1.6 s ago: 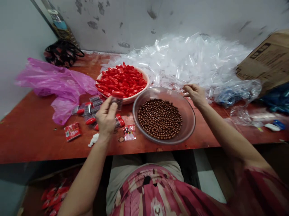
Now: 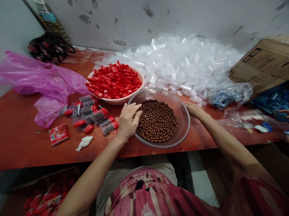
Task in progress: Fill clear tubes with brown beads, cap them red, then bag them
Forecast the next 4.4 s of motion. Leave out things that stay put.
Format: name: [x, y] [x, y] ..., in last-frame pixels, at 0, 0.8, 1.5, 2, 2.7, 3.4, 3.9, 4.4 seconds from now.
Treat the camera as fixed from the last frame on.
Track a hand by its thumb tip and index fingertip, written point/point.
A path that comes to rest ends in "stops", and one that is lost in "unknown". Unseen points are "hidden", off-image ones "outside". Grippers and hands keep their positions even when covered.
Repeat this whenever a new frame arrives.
clear plastic tube: hidden [154, 108] [142, 112] [146, 108] [143, 107] [141, 109] [135, 107] [134, 106]
red plastic cap: hidden hidden hidden hidden hidden hidden [127, 81] [134, 99]
left hand: [141, 111]/[143, 106] [136, 110]/[140, 106] [133, 110]/[138, 104] [142, 110]/[143, 101] [141, 111]/[145, 103] [139, 110]/[141, 103] [134, 107]/[134, 98] [130, 103]/[135, 98]
right hand: [183, 108]/[180, 105] [157, 110]/[152, 108] [146, 118]/[139, 110] [147, 115]/[143, 104] [146, 114]/[144, 108] [140, 86]/[142, 89] [129, 83]/[131, 81] [140, 95]/[143, 87]

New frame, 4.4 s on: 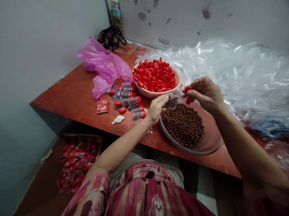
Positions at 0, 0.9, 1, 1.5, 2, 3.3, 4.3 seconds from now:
clear plastic tube: [172, 102] [182, 110] [182, 110] [183, 109] [184, 109] [186, 110] [186, 114]
red plastic cap: [188, 94] [192, 127] [192, 127] [192, 127] [192, 127] [190, 127] [190, 113]
left hand: [171, 98]/[174, 95] [184, 114]/[188, 104] [184, 114]/[188, 104] [185, 112]/[186, 104] [187, 115]/[191, 109] [187, 111]/[188, 105] [188, 117]/[193, 112]
right hand: [187, 93]/[189, 86] [179, 113]/[176, 110] [180, 115]/[177, 109] [191, 102]/[189, 102] [189, 108]/[186, 108] [196, 125]/[190, 124] [193, 116]/[188, 111]

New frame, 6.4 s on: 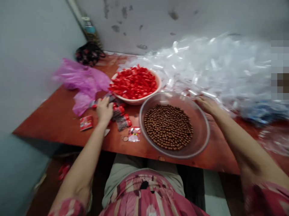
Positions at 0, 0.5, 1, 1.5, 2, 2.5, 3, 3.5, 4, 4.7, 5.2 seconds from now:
clear plastic tube: hidden hidden [209, 116] [162, 116] [160, 118] [164, 116] [163, 113] [163, 115] [160, 113] [157, 109] [156, 114]
red plastic cap: hidden hidden hidden hidden hidden hidden hidden hidden [146, 86] [163, 95] [168, 114]
left hand: [112, 103]/[111, 97] [132, 119]/[125, 107] [124, 116]/[119, 106] [153, 109]/[157, 103] [151, 109]/[154, 102] [163, 117]/[167, 109] [160, 116]/[164, 109] [158, 118]/[163, 111] [157, 115]/[160, 108] [155, 113]/[158, 105] [156, 113]/[157, 107]

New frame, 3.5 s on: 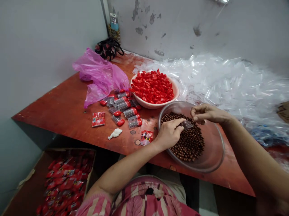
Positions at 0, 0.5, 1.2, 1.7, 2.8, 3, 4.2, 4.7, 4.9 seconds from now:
clear plastic tube: [188, 125] [186, 122] [184, 119] [183, 123] [186, 128] [186, 129] [185, 127] hidden hidden
red plastic cap: hidden [163, 92] [194, 106] [197, 125] [191, 128] [191, 129] [190, 125] hidden hidden
left hand: [183, 127]/[188, 121] [183, 125]/[186, 118] [185, 123]/[184, 114] [186, 122]/[184, 116] [186, 131]/[191, 126] [185, 133]/[192, 128] [185, 128]/[191, 123] [132, 104]/[132, 103] [133, 107]/[134, 104]
right hand: [191, 119]/[194, 119] [162, 94]/[161, 92] [194, 110]/[189, 102] [192, 135]/[189, 121] [194, 131]/[192, 131] [192, 131]/[189, 131] [192, 125]/[185, 125] [226, 116]/[223, 114] [221, 118]/[218, 117]

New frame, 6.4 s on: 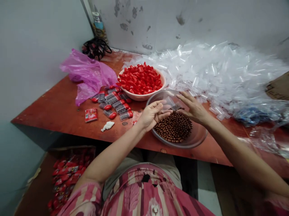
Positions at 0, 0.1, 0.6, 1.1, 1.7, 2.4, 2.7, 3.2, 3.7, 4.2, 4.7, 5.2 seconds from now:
clear plastic tube: [172, 104] [170, 105] [172, 114] [164, 118] [172, 114] [160, 109] [158, 107] [148, 96] [168, 106] [174, 108] [169, 114] [168, 109]
red plastic cap: hidden hidden hidden hidden hidden hidden [151, 80] [163, 89] [180, 111] [180, 103] [173, 112] [177, 106]
clear plastic tube: [166, 104] [165, 104] [164, 110] [162, 108] hidden hidden hidden [160, 108] [161, 108] [162, 108] stops
left hand: [162, 102]/[163, 102] [166, 104]/[167, 103] [162, 106]/[163, 104] [157, 107]/[162, 103] [170, 118]/[176, 111] [163, 109]/[165, 106] [158, 108]/[161, 107] [149, 94]/[149, 92] [170, 108]/[171, 103] [172, 112]/[175, 106] [169, 116]/[175, 112] [168, 110]/[170, 104]
right hand: [178, 110]/[176, 98] [174, 112]/[171, 96] [173, 116]/[170, 116] [164, 125]/[159, 115] [175, 118]/[173, 112] [160, 84]/[159, 85] [149, 80]/[152, 81] [163, 88]/[167, 84] [176, 106]/[172, 106] [181, 107]/[179, 99] [174, 115]/[172, 114] [191, 109]/[185, 103]

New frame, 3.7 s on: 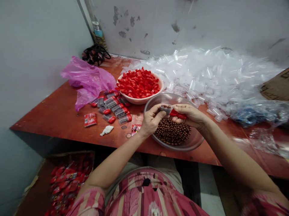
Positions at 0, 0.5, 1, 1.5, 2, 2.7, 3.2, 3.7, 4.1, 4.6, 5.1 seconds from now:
clear plastic tube: [166, 110] [172, 112] [167, 117] [166, 113] [168, 115] [116, 97] hidden hidden hidden hidden hidden
red plastic cap: [178, 114] [177, 107] [171, 116] [175, 110] [173, 114] [118, 91] hidden hidden hidden hidden hidden
clear plastic tube: [159, 112] [161, 112] [162, 112] [162, 112] [162, 112] [162, 112] [163, 112] [156, 120] [165, 113] [167, 112] [162, 109]
left hand: [168, 112]/[168, 107] [170, 116]/[173, 110] [168, 120]/[173, 115] [166, 113]/[168, 107] [167, 118]/[173, 111] [115, 94]/[114, 89] [121, 100]/[116, 95] [146, 105]/[147, 99] [162, 116]/[165, 105] [165, 116]/[170, 109] [164, 114]/[167, 107]
right hand: [174, 109]/[170, 110] [178, 111]/[176, 103] [172, 119]/[170, 118] [188, 112]/[182, 106] [174, 113]/[165, 113] [184, 102]/[183, 100] [164, 116]/[164, 111] [161, 123]/[155, 121] [167, 119]/[163, 110] [171, 117]/[168, 110] [168, 103]/[170, 103]

